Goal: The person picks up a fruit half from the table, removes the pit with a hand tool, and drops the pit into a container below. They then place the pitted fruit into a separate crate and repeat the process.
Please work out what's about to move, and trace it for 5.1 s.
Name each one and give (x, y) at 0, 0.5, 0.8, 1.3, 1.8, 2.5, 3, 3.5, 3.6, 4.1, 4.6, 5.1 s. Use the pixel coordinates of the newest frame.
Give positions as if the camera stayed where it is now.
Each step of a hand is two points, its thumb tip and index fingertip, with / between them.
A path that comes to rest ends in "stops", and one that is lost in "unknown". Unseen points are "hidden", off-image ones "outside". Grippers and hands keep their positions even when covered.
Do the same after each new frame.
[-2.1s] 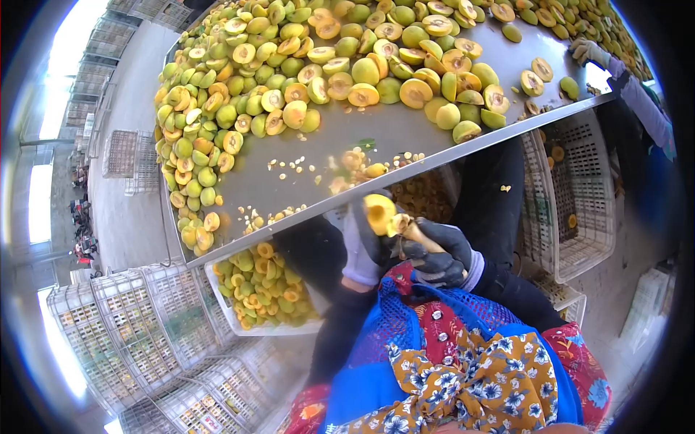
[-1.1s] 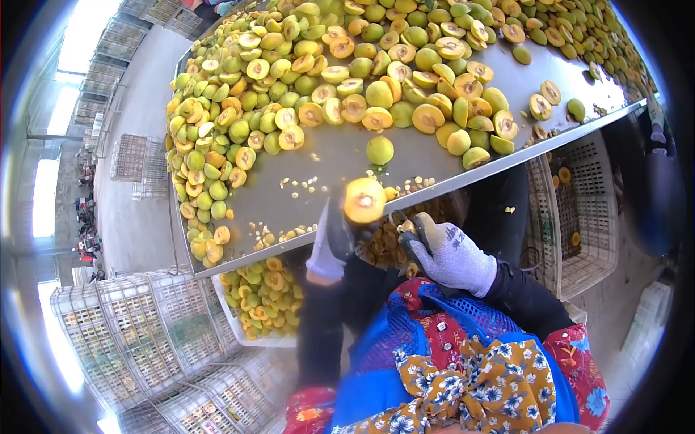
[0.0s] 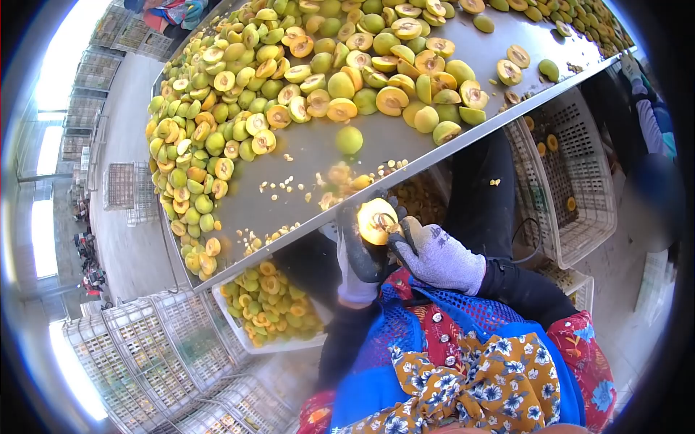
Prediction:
wooden-handled pitting tool: (397, 232) (407, 240) (407, 245) (420, 246) (418, 252) (398, 215) (403, 216) (394, 238) (394, 239) (414, 250) (411, 242) (408, 235)
yellow-orange fruit half: (377, 220) (381, 220) (386, 219) (401, 219) (391, 223) hidden hidden hidden hidden hidden hidden hidden
green-skinned fruit half: (349, 140) (349, 140) (349, 140) (349, 140) (349, 140) (349, 140) (356, 184) (380, 226) (380, 226) (383, 225) hidden hidden
orange-fleshed fruit half: (341, 110) (341, 110) (341, 110) (341, 110) (341, 110) (341, 110) (341, 110) (341, 110) (341, 110) (341, 110) (344, 137) (347, 169)
left hand: (351, 210)/(366, 194) (398, 233)/(377, 199) (371, 216)/(378, 205) (385, 209)/(399, 206) (364, 210)/(387, 200) (313, 186)/(296, 172) (346, 172)/(359, 161) (362, 216)/(380, 208) (359, 215)/(380, 207) (384, 222)/(380, 207) (315, 168)/(283, 134) (348, 138)/(337, 121)
right hand: (394, 245)/(404, 233) (396, 229)/(391, 253) (395, 241)/(398, 263) (411, 224)/(407, 252) (415, 231)/(412, 263) (404, 229)/(397, 194) (409, 230)/(411, 206) (391, 253)/(402, 240) (390, 254)/(401, 242) (412, 223)/(407, 260) (413, 245)/(412, 229) (427, 250)/(429, 238)

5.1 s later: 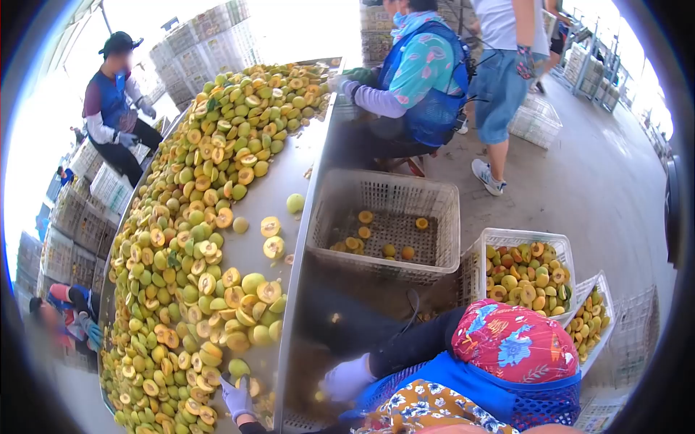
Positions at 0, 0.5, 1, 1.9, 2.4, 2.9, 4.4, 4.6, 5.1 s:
wooden-handled pitting tool: (297, 409) (296, 406) (306, 418) (293, 402) (308, 414) (310, 415) (294, 409) (297, 407) (301, 406)
orange-fleshed fruit half: (250, 401) (269, 418) (279, 421) (289, 419) (297, 418) (294, 413) hidden hidden hidden
green-skinned fruit half: (225, 354) (225, 354) (225, 354) (225, 354) (225, 354) (225, 354) (285, 406) stops
left hand: (242, 378)/(228, 373) (245, 422)/(266, 406) (281, 419)/(277, 408) (295, 421)/(281, 413) (291, 419)/(290, 410) (293, 411)/(288, 405) (279, 413)/(269, 407) (280, 413)/(271, 406) (278, 408)/(277, 405)
right hand: (331, 398)/(330, 390) (306, 411)/(299, 401) (288, 414)/(306, 422) (305, 406)/(283, 393) (317, 420)/(314, 408) (300, 406)/(313, 421) (303, 416)/(301, 404) (298, 415)/(308, 412) (297, 414)/(317, 416)

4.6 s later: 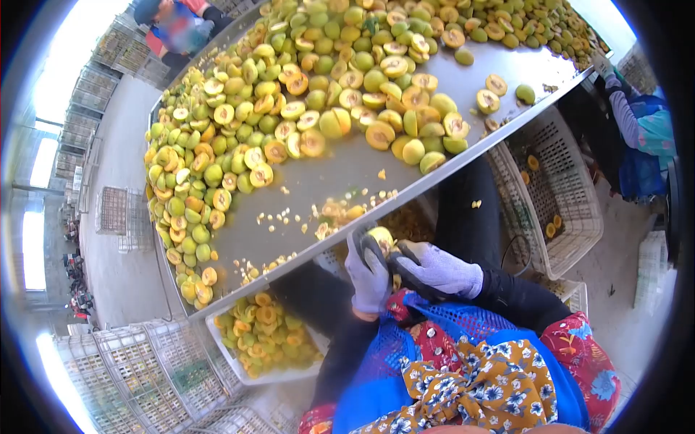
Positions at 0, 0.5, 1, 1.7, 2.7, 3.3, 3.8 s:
wooden-handled pitting tool: (397, 253) (403, 255) (407, 267) (386, 259) (387, 266) (384, 268) (398, 286)
green-skinned fruit half: (380, 240) (384, 239) (379, 244) (372, 249) (369, 259) (369, 258) (370, 250)
left hand: (370, 243)/(365, 226) (373, 235)/(372, 230) (367, 241)/(367, 228) (355, 249)/(366, 237) (353, 254)/(359, 234) (364, 247)/(368, 237) (360, 257)/(365, 240)
right hand: (393, 262)/(398, 266) (395, 261)/(400, 278) (391, 259)/(403, 277) (384, 271)/(394, 260) (383, 280)/(389, 271) (378, 277)/(388, 271) (381, 277)/(379, 280)

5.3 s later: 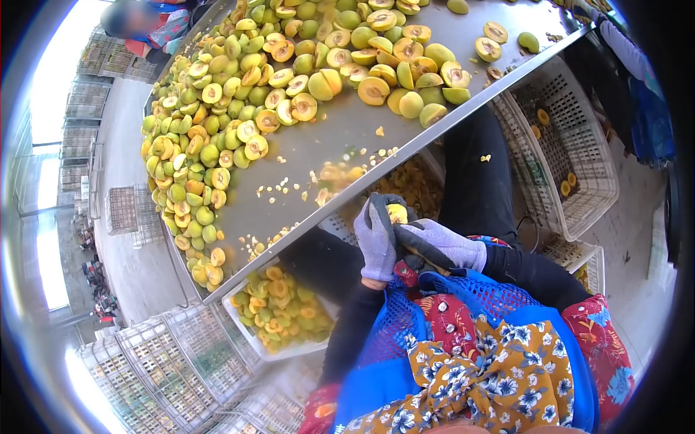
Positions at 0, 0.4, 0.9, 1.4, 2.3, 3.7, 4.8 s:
wooden-handled pitting tool: (415, 243) (419, 247) (404, 244) (399, 244) (403, 235) (380, 186) (407, 233)
yellow-green fruit half: (321, 86) (321, 86) (321, 86) (321, 86) (321, 86) (341, 171) (378, 210)
left hand: (374, 195)/(396, 202) (368, 203)/(390, 203) (362, 208)/(385, 207) (358, 213)/(383, 209) (286, 271)/(266, 267) (322, 162)/(335, 155) (366, 207)/(371, 195)
right hand: (398, 242)/(394, 247) (393, 229)/(398, 251) (388, 235)/(402, 248) (384, 241)/(392, 244) (384, 221)/(393, 242) (390, 204)/(392, 188) (394, 215)/(399, 243)

